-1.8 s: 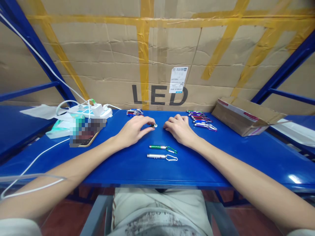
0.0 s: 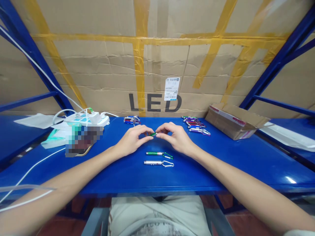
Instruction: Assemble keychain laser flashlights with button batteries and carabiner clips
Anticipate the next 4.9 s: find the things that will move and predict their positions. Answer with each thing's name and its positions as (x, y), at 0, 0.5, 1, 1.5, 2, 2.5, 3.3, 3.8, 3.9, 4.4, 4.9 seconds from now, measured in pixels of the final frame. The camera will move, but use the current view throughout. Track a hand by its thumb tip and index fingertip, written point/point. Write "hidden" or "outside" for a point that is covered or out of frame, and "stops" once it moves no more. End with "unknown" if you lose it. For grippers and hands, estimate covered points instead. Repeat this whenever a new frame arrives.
small flashlight end cap: hidden hidden hidden (166, 131) (165, 129) (157, 131) (157, 132) stops
right hand: (157, 134)/(156, 134) (157, 135)/(156, 135) (157, 135)/(156, 131) (167, 131)/(164, 131) (168, 132)/(167, 133) (160, 130)/(159, 132) (159, 131)/(159, 133) (159, 133)/(159, 136) (159, 134)/(159, 137) (155, 137)/(159, 139) (156, 135)/(159, 135)

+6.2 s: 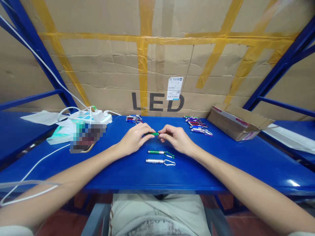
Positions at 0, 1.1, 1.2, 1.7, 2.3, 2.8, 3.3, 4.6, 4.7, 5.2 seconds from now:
right hand: (158, 135)/(160, 136) (156, 134)/(162, 138) (158, 133)/(162, 137) (159, 135)/(163, 139) (159, 131)/(164, 137) (169, 129)/(167, 128) (169, 129)/(170, 131) (172, 133)/(173, 136) (171, 133)/(174, 136) (171, 135)/(172, 136)

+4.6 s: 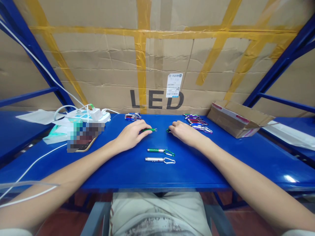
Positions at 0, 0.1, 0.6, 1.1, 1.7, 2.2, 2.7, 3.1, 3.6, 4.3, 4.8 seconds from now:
green laser flashlight: (149, 130) (149, 130) (152, 131) (155, 134) (155, 130) (153, 128) (150, 131) (152, 135) (153, 136) (154, 139) (155, 141)
green carabiner clip: (168, 131) (168, 131) (168, 132) (162, 128) (161, 128) (162, 127) (163, 130) (164, 134) (166, 134) (166, 140) (166, 143)
small flashlight end cap: (155, 130) (155, 130) (156, 131) (158, 134) (158, 130) (157, 127) (157, 131) (159, 135) (160, 136) (161, 141) (162, 143)
left hand: (151, 131)/(152, 130) (152, 131)/(152, 130) (152, 132)/(154, 131) (153, 134)/(156, 135) (152, 132)/(156, 131) (152, 129)/(154, 129) (153, 133)/(153, 131) (153, 136)/(157, 135) (153, 137)/(156, 135) (152, 140)/(157, 139) (153, 142)/(155, 141)
right hand: (171, 130)/(173, 134) (171, 131)/(173, 134) (171, 133)/(171, 134) (162, 130)/(160, 129) (161, 130)/(159, 129) (162, 130)/(159, 128) (164, 133)/(159, 133) (167, 137)/(161, 136) (167, 136)/(163, 134) (167, 140)/(170, 143) (167, 143)/(170, 145)

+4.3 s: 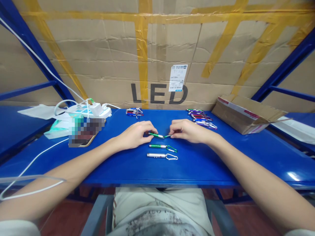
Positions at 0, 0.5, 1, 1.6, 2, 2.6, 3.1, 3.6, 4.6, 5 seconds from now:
green laser flashlight: (156, 135) (157, 137) (158, 138) (160, 140) stops
green carabiner clip: (168, 136) (168, 138) (168, 139) (169, 141) (171, 143) (170, 143) hidden hidden hidden hidden
left hand: (154, 135)/(159, 135) (155, 138)/(157, 136) (154, 139)/(156, 137) (156, 141)/(157, 139) (157, 139)/(159, 140) (159, 144)/(160, 137) (158, 144)/(158, 142) (158, 148)/(157, 145) (149, 121)/(149, 120) (148, 114)/(150, 119)
right hand: (170, 136)/(172, 139) (169, 138)/(172, 141) (168, 140)/(171, 140) (170, 144)/(169, 141) (170, 143)/(170, 141) (165, 140)/(166, 138) (165, 144)/(169, 137) (163, 147)/(168, 138) (155, 158)/(154, 151) (156, 159)/(159, 158)

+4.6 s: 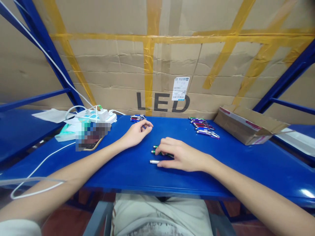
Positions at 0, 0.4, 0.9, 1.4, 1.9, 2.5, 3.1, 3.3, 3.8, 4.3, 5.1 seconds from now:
silver laser flashlight: (156, 162) (158, 162) (168, 131) (167, 134) (166, 135) (168, 134) (166, 134) (164, 136) (160, 136) (155, 136) (135, 127)
left hand: (153, 127)/(152, 127) (152, 122)/(154, 126) (147, 113)/(152, 120) (141, 109)/(150, 118) (137, 107)/(149, 116) (136, 107)/(151, 117) (161, 133)/(159, 132) (164, 138)/(162, 134) (157, 135)/(155, 135) (152, 135)/(150, 136) (138, 125)/(138, 127)
right hand: (158, 165)/(157, 158) (159, 165)/(161, 165) (169, 133)/(166, 131) (167, 137)/(165, 138) (167, 137)/(165, 139) (168, 137)/(166, 139) (167, 137)/(166, 139) (165, 139)/(165, 142) (168, 136)/(166, 138) stops

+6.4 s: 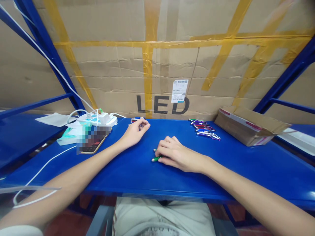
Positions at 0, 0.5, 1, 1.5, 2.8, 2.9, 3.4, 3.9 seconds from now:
green laser flashlight: (157, 159) (173, 129) (168, 136) (167, 137) (167, 136) (167, 136) (164, 137) (163, 142)
left hand: (150, 124)/(149, 126) (143, 114)/(147, 120) (134, 109)/(146, 118) (131, 109)/(147, 118) (131, 109)/(147, 118) (132, 109)/(147, 118) (160, 137)/(158, 134) (161, 142)/(159, 141)
right hand: (159, 160)/(159, 159) (172, 133)/(170, 132) (168, 138)/(166, 139) (167, 139)/(165, 141) (168, 138)/(166, 140) (167, 138)/(166, 139) (165, 141)/(162, 140) (162, 146)/(163, 146)

